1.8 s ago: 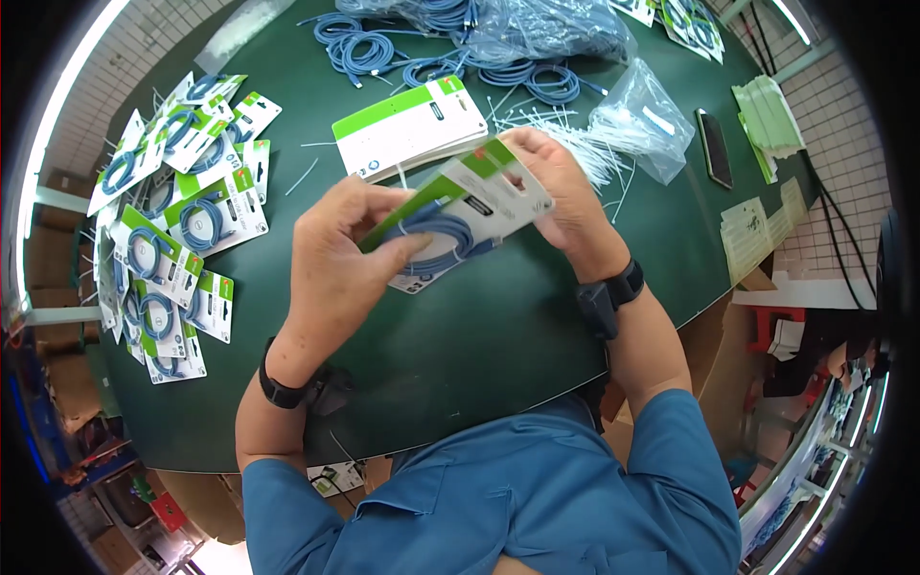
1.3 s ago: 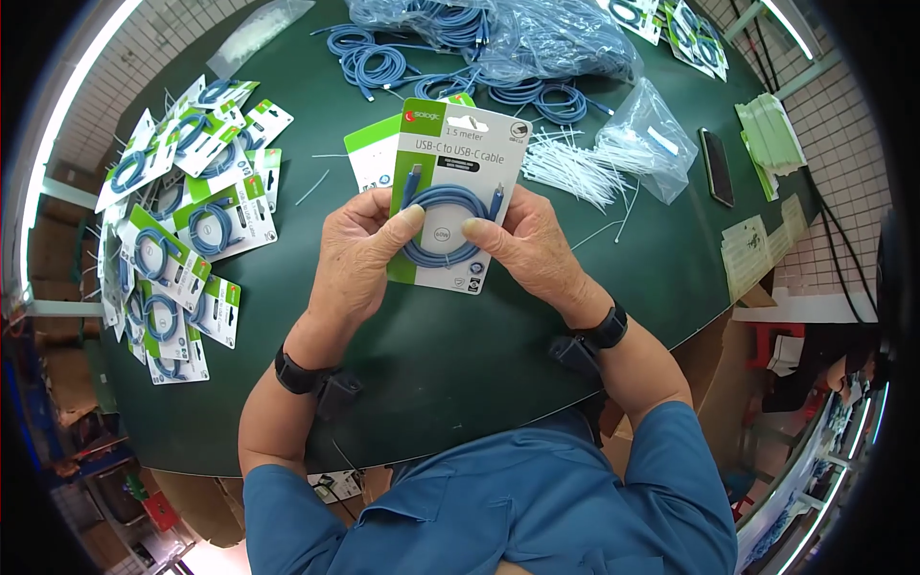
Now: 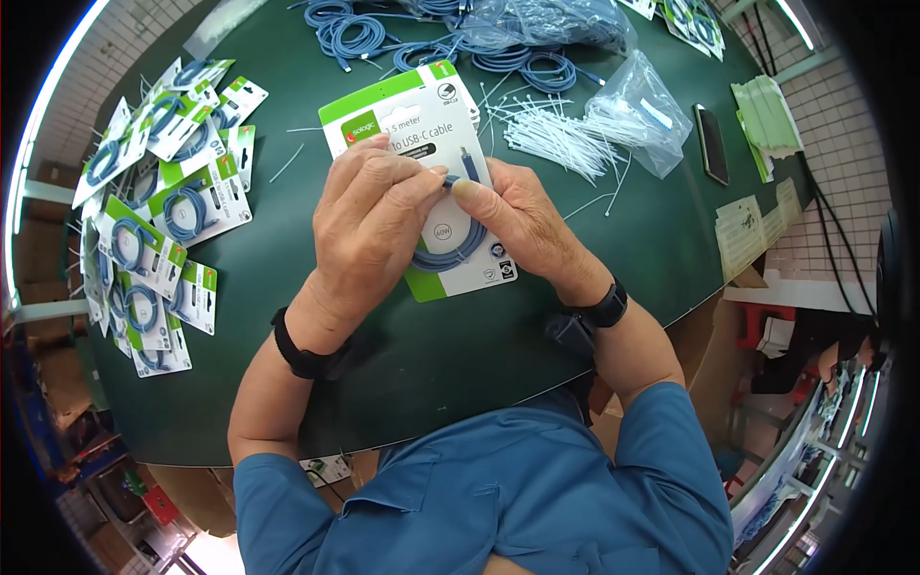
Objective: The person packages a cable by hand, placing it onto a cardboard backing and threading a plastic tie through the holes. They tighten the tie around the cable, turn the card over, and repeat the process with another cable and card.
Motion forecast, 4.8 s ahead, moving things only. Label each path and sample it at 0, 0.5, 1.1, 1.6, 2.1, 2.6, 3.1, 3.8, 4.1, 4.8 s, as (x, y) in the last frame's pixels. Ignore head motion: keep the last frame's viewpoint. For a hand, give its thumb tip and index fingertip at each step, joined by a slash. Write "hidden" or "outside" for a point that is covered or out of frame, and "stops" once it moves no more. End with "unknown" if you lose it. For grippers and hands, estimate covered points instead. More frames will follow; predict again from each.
green and white card with coiled blue cable: (431, 198) (421, 202) (529, 159) (522, 159) (488, 163) (473, 184) (489, 221) (515, 245) (505, 231) (441, 209)
left hand: (425, 190)/(445, 164) (422, 197)/(437, 181) (517, 241)/(543, 226) (522, 235)/(540, 227) (510, 232)/(522, 233) (467, 192)/(491, 169) (466, 217)/(494, 200) (523, 317)/(549, 298) (521, 295)/(534, 279) (461, 280)/(472, 261)
right hand: (452, 186)/(428, 187) (444, 185)/(423, 187) (556, 132)/(513, 143) (542, 132)/(504, 148) (510, 143)/(492, 151) (504, 156)/(479, 159) (513, 184)/(484, 187) (533, 205)/(499, 201) (520, 199)/(490, 194) (456, 206)/(446, 197)

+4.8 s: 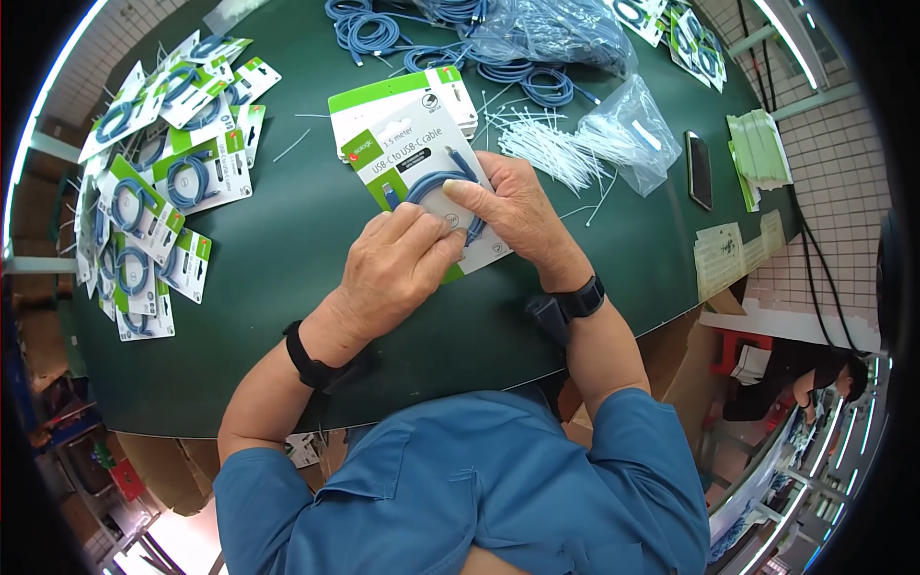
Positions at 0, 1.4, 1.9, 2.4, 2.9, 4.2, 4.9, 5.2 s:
green and white card with coiled blue cable: (433, 190) (391, 237) (408, 206) (416, 167) (423, 167) (442, 172) (448, 166) (400, 141)
left hand: (444, 254)/(455, 236) (379, 244)/(383, 194) (404, 188)/(388, 144) (404, 172)/(397, 142) (424, 183)/(413, 159) (433, 172)/(441, 165) (455, 203)/(453, 161) (413, 175)/(399, 152)
right hand: (446, 188)/(437, 182) (415, 252)/(407, 203) (445, 207)/(441, 175) (534, 152)/(535, 147) (524, 160)/(531, 161) (528, 152)/(529, 147) (544, 132)/(543, 126) (557, 156)/(561, 144)

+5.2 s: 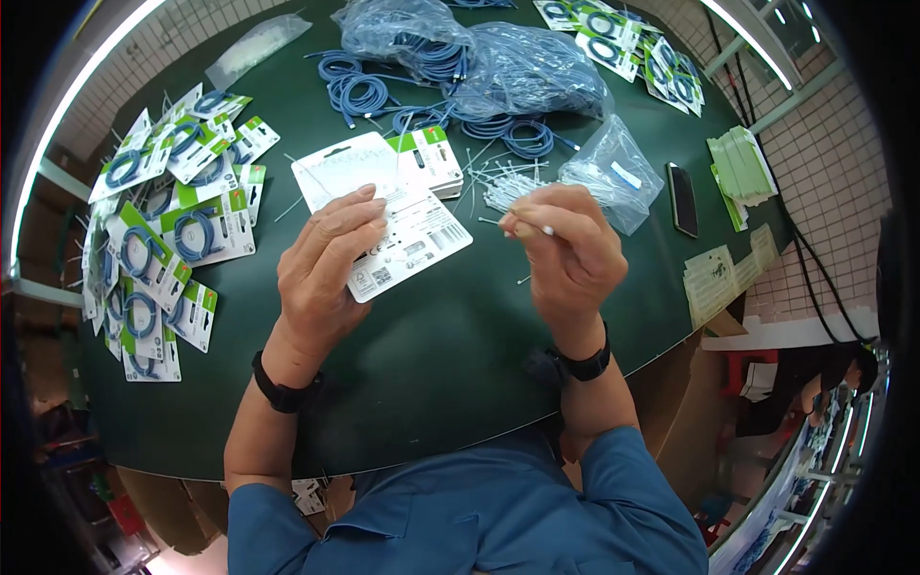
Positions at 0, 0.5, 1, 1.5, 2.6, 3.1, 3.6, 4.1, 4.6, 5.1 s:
green and white card with coiled blue cable: (379, 216) (344, 220) (348, 223) (367, 279) (382, 306) (405, 288) (397, 287) (400, 288) (419, 295) (409, 296)
white zip tie: (515, 224) (421, 298) (413, 293) (431, 303) (392, 308) (427, 291) (419, 325) (421, 325) (443, 253) (426, 293)
left hand: (393, 244)/(379, 227) (364, 257)/(341, 250) (365, 261)/(349, 253) (383, 310)/(381, 297) (353, 257)/(370, 236) (397, 275)/(394, 234) (378, 261)/(384, 231) (382, 261)/(387, 231) (409, 271)/(412, 237) (401, 274)/(405, 243)
right hand: (514, 222)/(517, 210) (429, 319)/(431, 304) (410, 300)/(410, 292) (430, 313)/(418, 297) (405, 288)/(387, 295) (422, 273)/(424, 276) (406, 317)/(417, 320) (405, 320)/(426, 319) (437, 251)/(447, 242) (425, 278)/(414, 277)

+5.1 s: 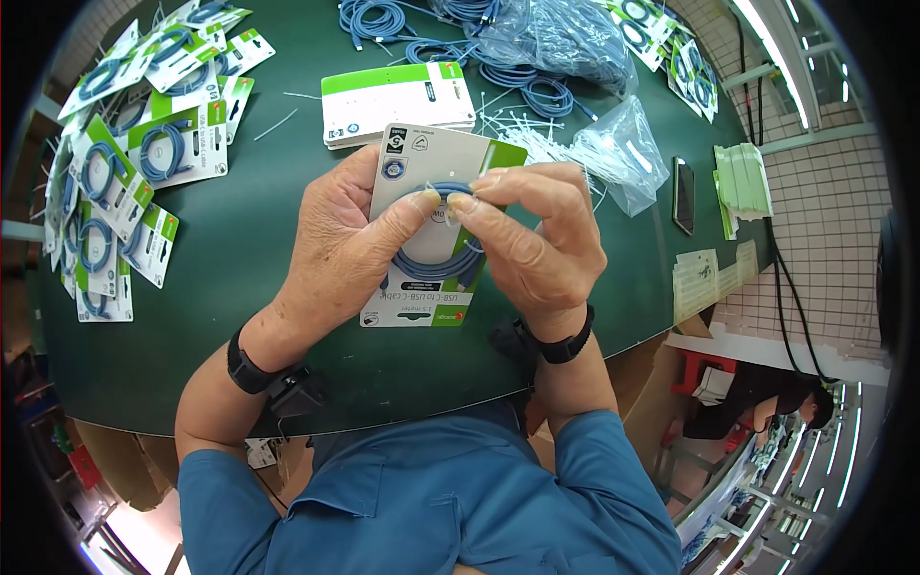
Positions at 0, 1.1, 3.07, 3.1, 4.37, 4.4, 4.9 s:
green and white card with coiled blue cable: (436, 230) (427, 222) (500, 251) (497, 250) (423, 198) (428, 195) (491, 182)
white zip tie: (467, 227) (460, 214) (513, 233) (508, 231) (420, 134) (431, 128) (491, 121)
left hand: (432, 197)/(440, 159) (435, 213)/(432, 172) (511, 245)/(501, 200) (511, 246)/(500, 200) (401, 142)/(376, 92) (404, 140)/(374, 86) (477, 229)/(506, 200)
right hand: (463, 209)/(462, 202) (461, 192)/(463, 184) (523, 181)/(515, 182) (520, 178)/(514, 179) (452, 169)/(429, 158) (463, 163)/(438, 152) (541, 152)/(509, 147)

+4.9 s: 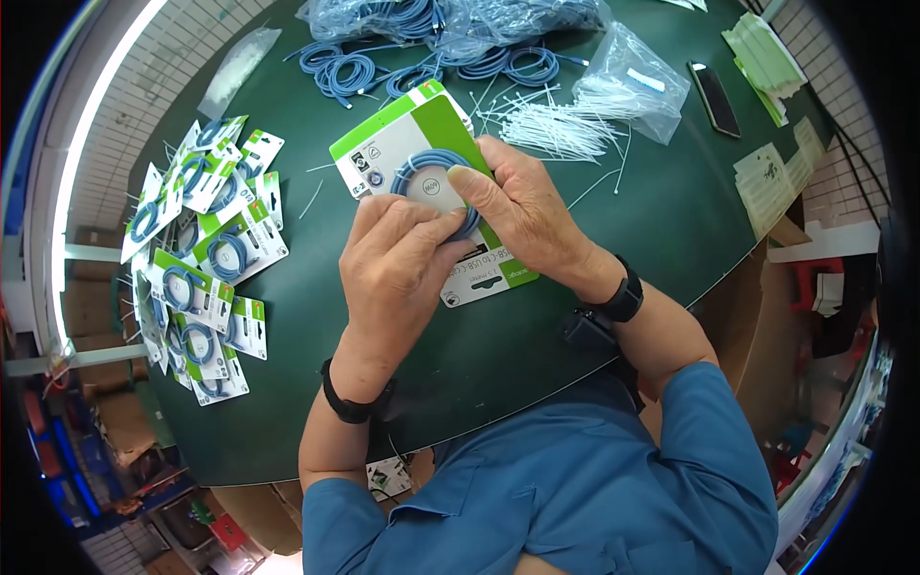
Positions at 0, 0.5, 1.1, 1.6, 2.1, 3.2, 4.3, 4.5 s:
green and white card with coiled blue cable: (446, 206) (462, 199) (474, 174) (488, 215) (436, 244) (186, 291) stops
white zip tie: (413, 164) (403, 176) (431, 142) hidden hidden hidden hidden hidden
coiled blue cable: hidden hidden hidden hidden hidden hidden (229, 106) (163, 181)
left hand: (451, 247)/(454, 219) (448, 243)/(440, 229) (434, 261)/(416, 236) (383, 403)/(377, 346) (305, 454)/(300, 412) (177, 279)/(179, 257) (246, 105)/(246, 99) (161, 175)/(168, 176)
right hand: (452, 172)/(444, 171) (432, 186)/(436, 190) (461, 160)/(454, 169) (392, 328)/(382, 312) (316, 393)/(307, 363) (387, 255)/(380, 249) (347, 302)/(342, 297) (348, 357)/(344, 346)

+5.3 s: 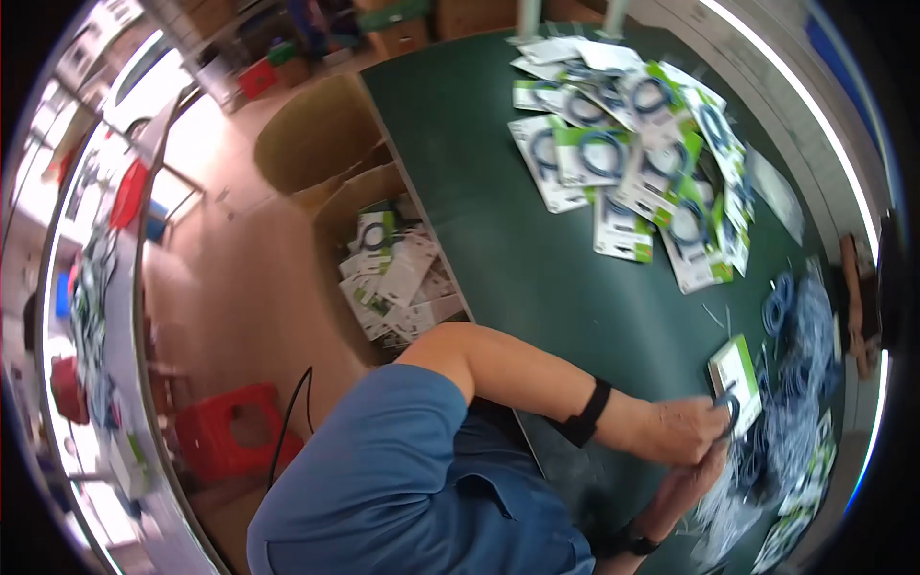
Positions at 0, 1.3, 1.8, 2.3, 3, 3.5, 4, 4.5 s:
coiled blue cable: (726, 414) (783, 454) (784, 459) (755, 545) hidden hidden hidden hidden
left hand: (694, 443)/(695, 431) (800, 427)/(799, 432) (785, 468)/(800, 436) (736, 569)/(756, 554) unknown
right hand: (723, 439)/(716, 425) (780, 468)/(782, 449) (781, 468)/(783, 454) (743, 529)/(733, 530) unknown

